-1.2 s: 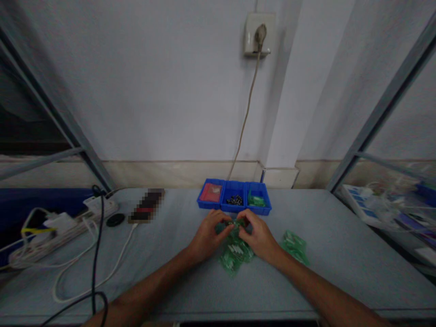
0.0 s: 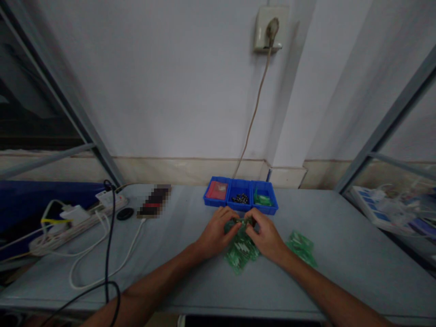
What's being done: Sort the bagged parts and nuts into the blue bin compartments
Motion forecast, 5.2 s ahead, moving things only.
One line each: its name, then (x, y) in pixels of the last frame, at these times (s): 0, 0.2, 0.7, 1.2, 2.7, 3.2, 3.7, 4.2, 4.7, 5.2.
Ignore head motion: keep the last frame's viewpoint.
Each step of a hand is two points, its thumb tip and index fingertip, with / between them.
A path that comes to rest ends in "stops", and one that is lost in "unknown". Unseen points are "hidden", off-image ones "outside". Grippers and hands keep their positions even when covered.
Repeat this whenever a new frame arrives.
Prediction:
small green bag of parts: (243, 223) (243, 224) (241, 220) (240, 221) (240, 221) (240, 219) (242, 218) (241, 219) (234, 215) (235, 218)
left hand: (241, 224)/(242, 225) (241, 225)/(242, 225) (238, 221)/(236, 221) (232, 217)/(238, 214) (231, 221)/(244, 212) (237, 222)/(237, 222) (241, 229)/(239, 230) (232, 222)/(243, 211) (234, 217)/(228, 226) (231, 219)/(237, 212)
right hand: (249, 226)/(245, 225) (248, 227)/(245, 225) (249, 223)/(248, 217) (250, 220)/(244, 216) (249, 214)/(244, 215) (248, 216)/(246, 210) (250, 213)/(249, 214) (249, 211)/(248, 217) (246, 218)/(241, 221) (247, 221)/(243, 216)

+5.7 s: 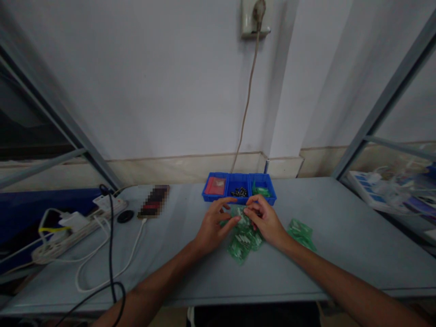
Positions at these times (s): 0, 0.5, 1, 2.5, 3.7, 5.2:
left hand: (238, 218)/(237, 225) (229, 215)/(239, 204) (232, 209)/(228, 223) (233, 210)/(234, 218) (236, 214)/(242, 220) (236, 220)/(237, 204)
right hand: (244, 209)/(248, 208) (246, 206)/(246, 214) (244, 215)/(238, 211) (244, 209)/(244, 210) stops

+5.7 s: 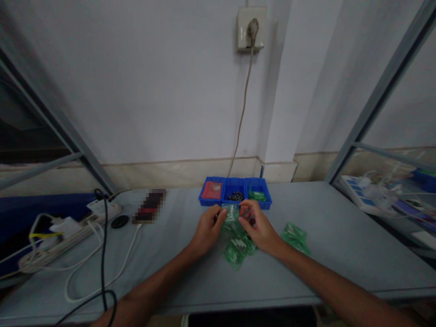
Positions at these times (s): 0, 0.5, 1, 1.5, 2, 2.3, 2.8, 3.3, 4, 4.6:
small green bag of parts: (231, 214) (239, 208) (257, 195) stops
small green bag of parts: hidden (229, 226) (229, 226) (232, 225) (242, 205) (238, 209) stops
left hand: (227, 210)/(223, 222) (227, 213)/(234, 224) (232, 225)/(231, 214) (227, 218)/(229, 213) (242, 207)/(240, 205) (238, 212)/(231, 217) (237, 214)/(234, 218) (236, 210)/(232, 218) (237, 212)/(235, 215) (236, 211)/(235, 209)
right hand: (240, 218)/(240, 206) (244, 212)/(244, 211) (255, 196)/(254, 199) (234, 232)/(233, 220) (248, 206)/(247, 207) (241, 211)/(241, 210) (240, 212)/(241, 215) (240, 211)/(245, 218) (238, 214)/(243, 217) (239, 212)/(242, 214)

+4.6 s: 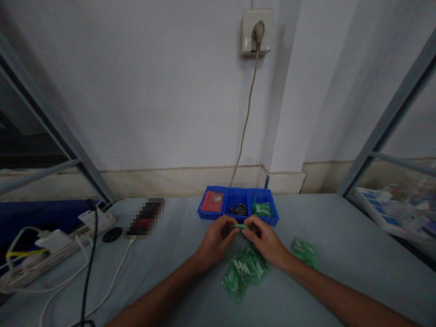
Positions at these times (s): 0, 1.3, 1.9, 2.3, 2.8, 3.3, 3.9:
small green bag of parts: (240, 227) (245, 236) (245, 231) (240, 230) (245, 228) (240, 226) (245, 239)
left hand: (238, 229)/(237, 225) (239, 237)/(246, 244) (238, 234)/(243, 228) (236, 227)/(235, 218) (239, 232)/(241, 224) (235, 226)/(236, 232) (233, 225)/(237, 217)
right hand: (242, 229)/(245, 231) (249, 225)/(248, 230) (251, 226)/(253, 241) (248, 231)/(243, 230) (248, 227)/(251, 239) (253, 225)/(248, 233) (249, 228)/(255, 242)

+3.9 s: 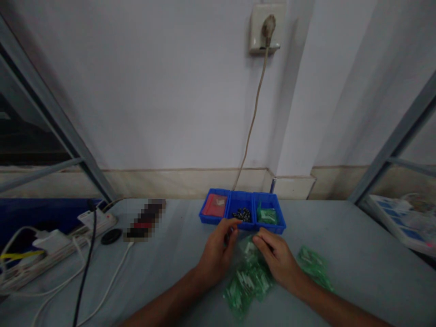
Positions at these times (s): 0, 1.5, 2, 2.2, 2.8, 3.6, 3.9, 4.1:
small green bag of parts: (249, 248) (241, 239) (245, 238) (249, 235) (243, 231) (251, 241) (244, 233) (244, 236)
left hand: (236, 232)/(241, 223) (236, 228)/(241, 230) (238, 230)/(243, 236) (239, 237)/(241, 219) (240, 231)/(243, 238) (245, 246)/(250, 231) (241, 234)/(241, 240) (240, 233)/(241, 228)
right hand: (254, 236)/(260, 252) (252, 247)/(245, 236) (251, 239)/(253, 247) (256, 233)/(262, 248) (255, 240)/(249, 232) (256, 233)/(260, 246) (258, 237)/(252, 239) (255, 241)/(248, 238)

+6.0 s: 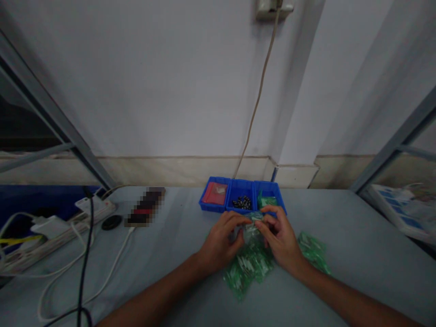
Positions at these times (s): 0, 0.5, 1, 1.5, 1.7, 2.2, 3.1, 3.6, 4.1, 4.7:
small green bag of parts: (253, 225) (247, 223) (263, 202) (269, 201) stops
small green bag of parts: hidden hidden hidden hidden (258, 252) (250, 245) (238, 241) (240, 235) (247, 228) (246, 229)
left hand: (243, 231)/(252, 225) (242, 221)/(240, 230) (239, 226)/(238, 232) (237, 229)/(232, 222) (234, 228)/(231, 223) (231, 215)/(235, 218) (238, 217)/(241, 225) (236, 213)/(239, 223) (243, 223)/(243, 218) (236, 219)/(243, 219)
right hand: (257, 220)/(260, 214) (254, 228)/(251, 223) (273, 212)/(268, 201) (269, 212)/(270, 198) (260, 220)/(253, 217) (241, 257)/(243, 242) (231, 276)/(233, 256) (245, 237)/(244, 240) (255, 227)/(253, 225) (255, 223)/(255, 232)

